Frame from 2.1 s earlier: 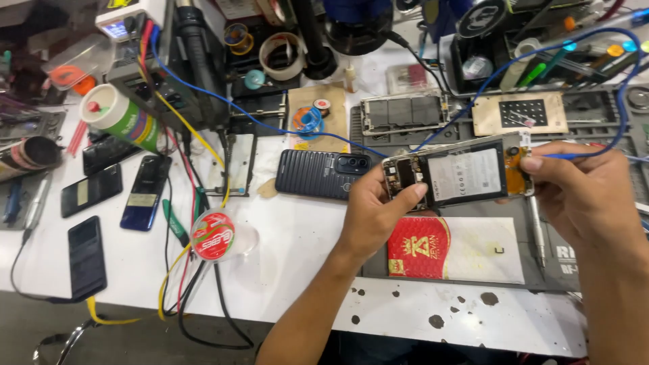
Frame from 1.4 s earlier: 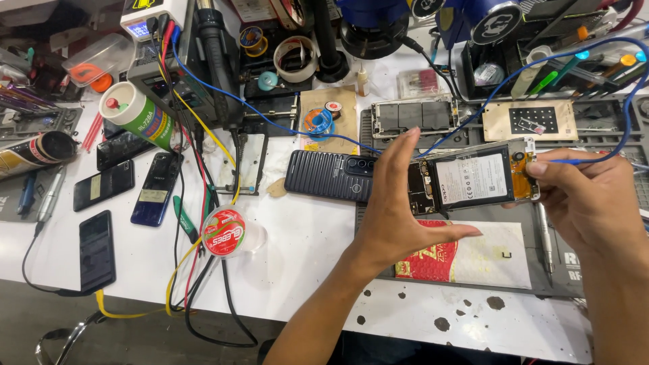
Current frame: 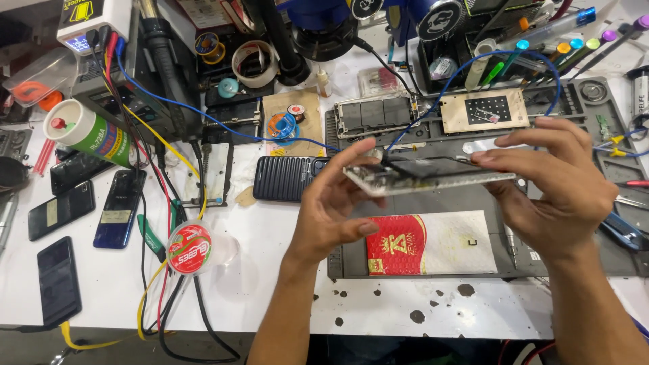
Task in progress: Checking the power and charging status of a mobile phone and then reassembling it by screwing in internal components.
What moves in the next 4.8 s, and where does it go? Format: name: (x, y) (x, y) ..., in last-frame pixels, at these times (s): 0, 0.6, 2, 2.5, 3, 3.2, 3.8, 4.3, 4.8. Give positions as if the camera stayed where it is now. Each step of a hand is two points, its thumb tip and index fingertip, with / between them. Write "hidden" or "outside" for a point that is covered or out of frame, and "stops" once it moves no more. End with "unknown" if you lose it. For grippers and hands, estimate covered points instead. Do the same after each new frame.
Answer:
white Oppo smartphone: (428, 174) (380, 171) (414, 195) stops
left hand: (373, 225)/(369, 143) (411, 206)/(357, 165) (449, 230)/(404, 154) stops
right hand: (483, 167)/(487, 163) (415, 202)/(422, 189) (442, 194)/(440, 190) stops

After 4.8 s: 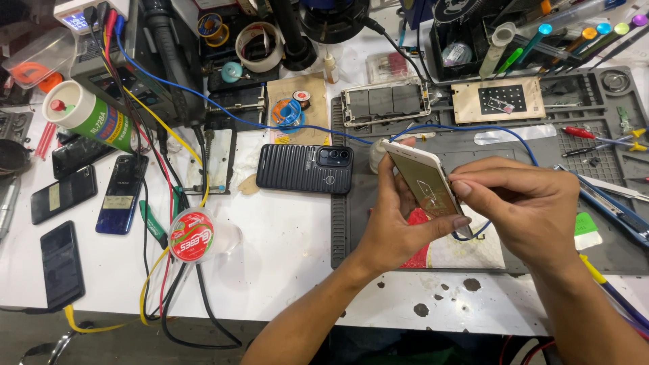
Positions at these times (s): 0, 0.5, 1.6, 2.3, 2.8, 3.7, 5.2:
white Oppo smartphone: (422, 185) (422, 185) (422, 185) (421, 185) (422, 185) (416, 183) (401, 141)
left hand: (460, 223)/(416, 143) (461, 223)/(414, 142) (460, 223)/(415, 145) (460, 223)/(414, 144) (460, 222)/(415, 143) (453, 223)/(404, 138) (385, 172)/(364, 126)
right hand: (456, 185)/(458, 184) (456, 184)/(457, 185) (457, 184)/(458, 185) (456, 185)/(457, 185) (456, 184)/(458, 184) (485, 172)/(464, 166) (435, 191)/(438, 197)

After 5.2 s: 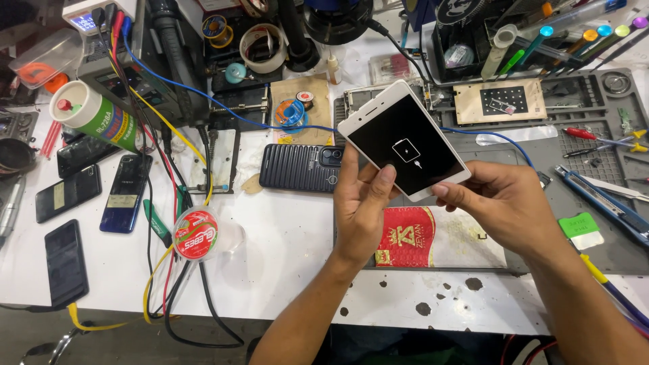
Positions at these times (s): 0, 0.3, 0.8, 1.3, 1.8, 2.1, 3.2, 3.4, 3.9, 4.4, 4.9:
white Oppo smartphone: (404, 141) (406, 138) (399, 137) (397, 137) (395, 141) (400, 143) (387, 169) (391, 171) (404, 151) (406, 143) (408, 141)
left hand: (389, 171)/(368, 126) (399, 175)/(367, 123) (395, 171)/(363, 124) (407, 176)/(362, 120) (404, 175)/(362, 126) (429, 189)/(371, 123) (429, 200)/(341, 119) (434, 197)/(348, 125) (433, 187)/(357, 119) (392, 174)/(370, 125) (377, 166)/(371, 127)
right hand: (437, 190)/(441, 197) (436, 186)/(441, 194) (438, 186)/(440, 181) (437, 184)/(434, 175) (432, 184)/(431, 171) (447, 178)/(450, 162) (458, 166)/(453, 164) (443, 186)/(443, 177) (444, 179)/(447, 172) (437, 190)/(434, 179) (440, 191)/(442, 149)

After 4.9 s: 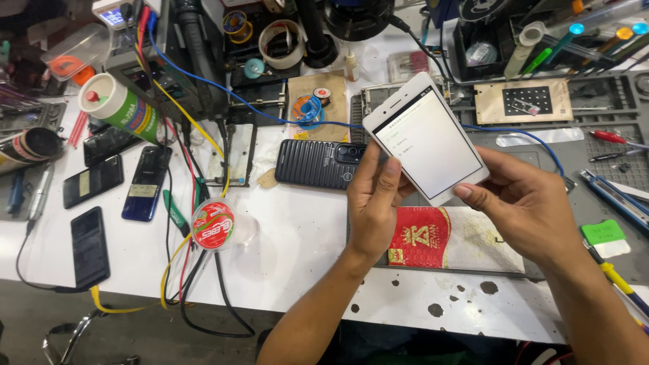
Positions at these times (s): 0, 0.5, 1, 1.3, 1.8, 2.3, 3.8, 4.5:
white Oppo smartphone: (426, 140) (420, 141) (406, 153) (400, 158) (402, 157) (403, 153) (454, 58) outside
left hand: (394, 164)/(389, 125) (389, 161)/(383, 124) (367, 159)/(379, 134) (367, 154)/(375, 140) (350, 158)/(375, 153) (361, 154)/(377, 132) (411, 38)/outside outside
right hand: (457, 192)/(461, 149) (476, 175)/(459, 154) (463, 188)/(451, 162) (460, 193)/(443, 168) (463, 193)/(447, 166) (459, 190)/(438, 166) (504, 109)/(464, 98) (550, 65)/(495, 51)

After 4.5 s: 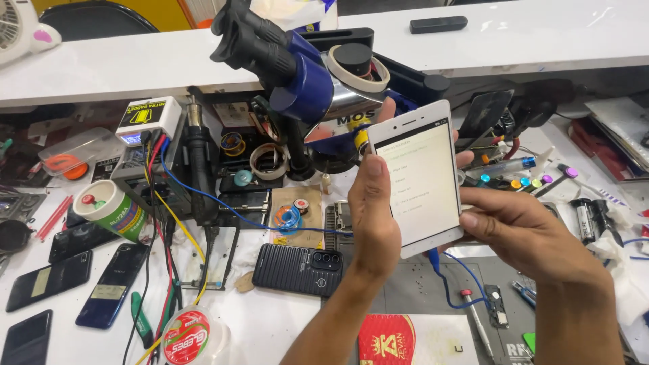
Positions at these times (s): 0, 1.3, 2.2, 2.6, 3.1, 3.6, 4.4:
left hand: (376, 162)/(390, 104) (400, 184)/(398, 119) (371, 181)/(401, 118) (412, 183)/(400, 119) (417, 192)/(401, 119) (419, 204)/(397, 113) (382, 168)/(377, 117)
right hand: (465, 221)/(431, 203) (454, 223)/(426, 209) (457, 227)/(429, 227) (456, 225)/(437, 236) (456, 226)/(435, 241) (460, 224)/(444, 238) (460, 215)/(426, 191)

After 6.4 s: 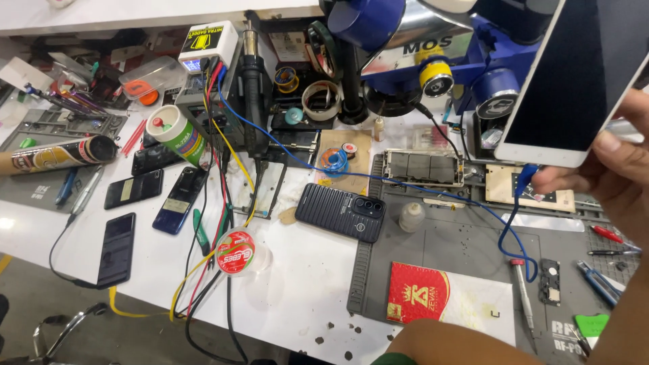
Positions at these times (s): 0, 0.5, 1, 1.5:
white Oppo smartphone: (576, 73) (575, 71) (567, 86) (524, 96)
right hand: (599, 137)/(580, 95) (595, 144)/(573, 91) (596, 157)/(562, 116) (625, 157)/(565, 108)

